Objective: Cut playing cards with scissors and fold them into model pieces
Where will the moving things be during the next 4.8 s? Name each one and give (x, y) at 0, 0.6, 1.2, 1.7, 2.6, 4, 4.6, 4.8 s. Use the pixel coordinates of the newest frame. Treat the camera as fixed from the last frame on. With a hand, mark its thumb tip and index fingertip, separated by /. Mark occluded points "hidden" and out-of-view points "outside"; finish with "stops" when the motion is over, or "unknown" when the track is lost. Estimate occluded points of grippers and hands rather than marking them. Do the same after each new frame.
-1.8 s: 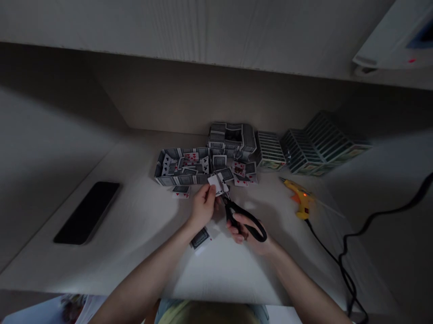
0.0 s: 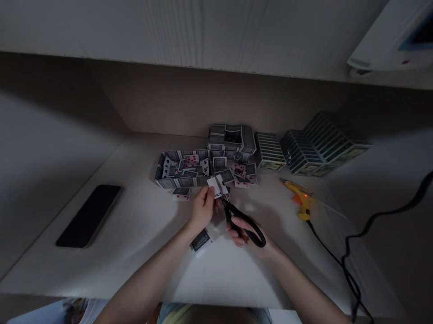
white card piece with black marks: (217, 186) (216, 186) (215, 185) (214, 185) (211, 187) (212, 186) (209, 189) (209, 191)
left hand: (215, 188)/(216, 197) (214, 188)/(215, 198) (213, 188)/(213, 198) (213, 187)/(213, 197) (211, 186)/(209, 194) (211, 186)/(210, 194) (192, 178)/(211, 176) (193, 178)/(210, 176)
right hand: (233, 219)/(231, 230) (231, 219)/(230, 230) (230, 217)/(230, 229) (229, 216)/(230, 229) (226, 218)/(230, 232) (225, 220)/(232, 232) (222, 222)/(231, 233) (222, 222)/(230, 233)

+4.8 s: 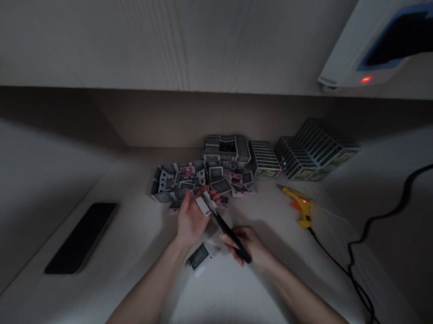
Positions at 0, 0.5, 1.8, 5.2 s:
black scissors: (230, 234) (238, 227) (233, 213) (243, 202)
left hand: (189, 191)/(207, 188) (196, 193)/(206, 188) (194, 177)/(194, 170) (223, 213)/(225, 192)
right hand: (219, 235)/(229, 247) (236, 227)/(232, 241) (240, 218)/(236, 209) (246, 209)/(246, 204)

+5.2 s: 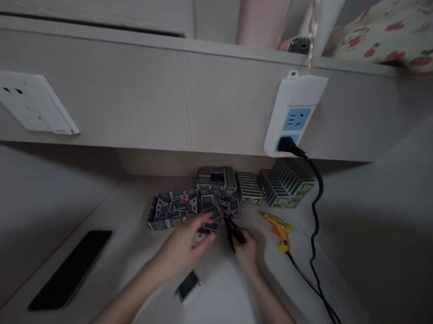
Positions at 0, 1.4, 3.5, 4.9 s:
folded gray-backed card piece: hidden hidden (217, 237) (212, 224)
left hand: (213, 236)/(214, 217) (218, 242)/(220, 233) (216, 246)/(217, 233) (209, 228)/(209, 223)
right hand: (234, 234)/(234, 229) (233, 237)/(235, 230) (223, 230)/(220, 225) (236, 274)/(234, 260)

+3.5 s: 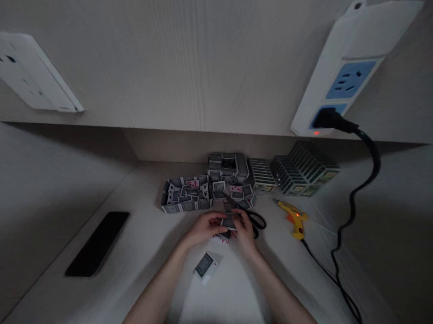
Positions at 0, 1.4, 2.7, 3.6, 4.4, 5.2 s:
folded ace of hearts card: (206, 266) (206, 266) (206, 266) (206, 266) (204, 262) (229, 223)
folded red-pip playing card: (223, 237) (223, 237) (228, 218) (226, 212) (216, 217) hidden
folded gray-backed card piece: (229, 222) (224, 210) (227, 209) hidden hidden hidden
left hand: (228, 231)/(229, 218) (221, 214)/(220, 208) (221, 210)/(220, 211) (218, 210)/(219, 211) (214, 215)/(220, 212) (221, 224)/(229, 220)
right hand: (235, 216)/(232, 212) (250, 259)/(248, 246) (239, 215)/(233, 208) (231, 212)/(229, 211) (206, 257)/(201, 256) (232, 225)/(227, 213)

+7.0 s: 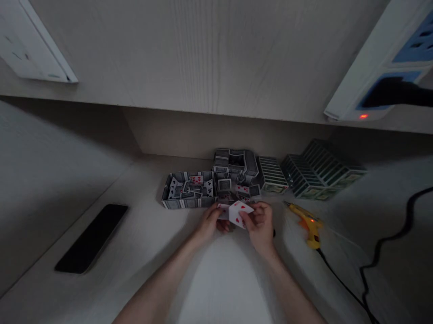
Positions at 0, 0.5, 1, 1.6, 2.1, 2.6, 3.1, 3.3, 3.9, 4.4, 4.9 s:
black scissors: (256, 217) (256, 217) (253, 214) (239, 236) (244, 240) stops
folded ace of hearts card: (240, 214) (227, 227) (215, 211) (210, 207) (218, 210) hidden hidden hidden hidden hidden hidden
folded gray-backed card piece: hidden hidden hidden (253, 206) (251, 206) (230, 214) (230, 215) (228, 218) hidden hidden hidden
left hand: (224, 209)/(228, 211) (228, 221)/(231, 219) (210, 207)/(216, 205) (204, 204)/(208, 200) (212, 206)/(216, 204) (223, 207)/(226, 207) (227, 221)/(233, 214) (221, 215)/(228, 211) (222, 209)/(225, 201) (226, 207)/(226, 202) (226, 216)/(230, 205)
right hand: (243, 212)/(252, 208) (230, 220)/(232, 218) (248, 214)/(249, 207) (238, 226)/(236, 225) (260, 212)/(252, 201) (236, 216)/(234, 216) (235, 220)/(232, 211) (242, 216)/(238, 207) (245, 215)/(235, 207) (240, 212)/(237, 209) (239, 215)/(236, 214)

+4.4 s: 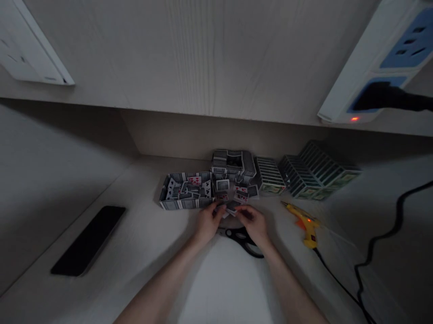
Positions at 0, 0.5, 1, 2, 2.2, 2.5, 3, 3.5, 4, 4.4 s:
folded gray-backed card piece: (241, 196) (241, 196) (241, 195) (238, 203) (237, 204) (236, 207) (229, 211) stops
left hand: (224, 208)/(224, 203) (224, 217)/(228, 206) (221, 215)/(227, 207) (218, 209)/(223, 204) (219, 210)/(224, 204) (219, 209)/(222, 201) (225, 218)/(229, 205) (223, 217)/(228, 205) stops
right hand: (238, 212)/(235, 209) (236, 216)/(234, 215) (245, 211)/(240, 199) (233, 218)/(232, 210) (232, 221)/(231, 211) (242, 213)/(242, 204) (238, 216)/(237, 216) (242, 211)/(243, 210) (257, 205)/(257, 194) (256, 202)/(253, 196)

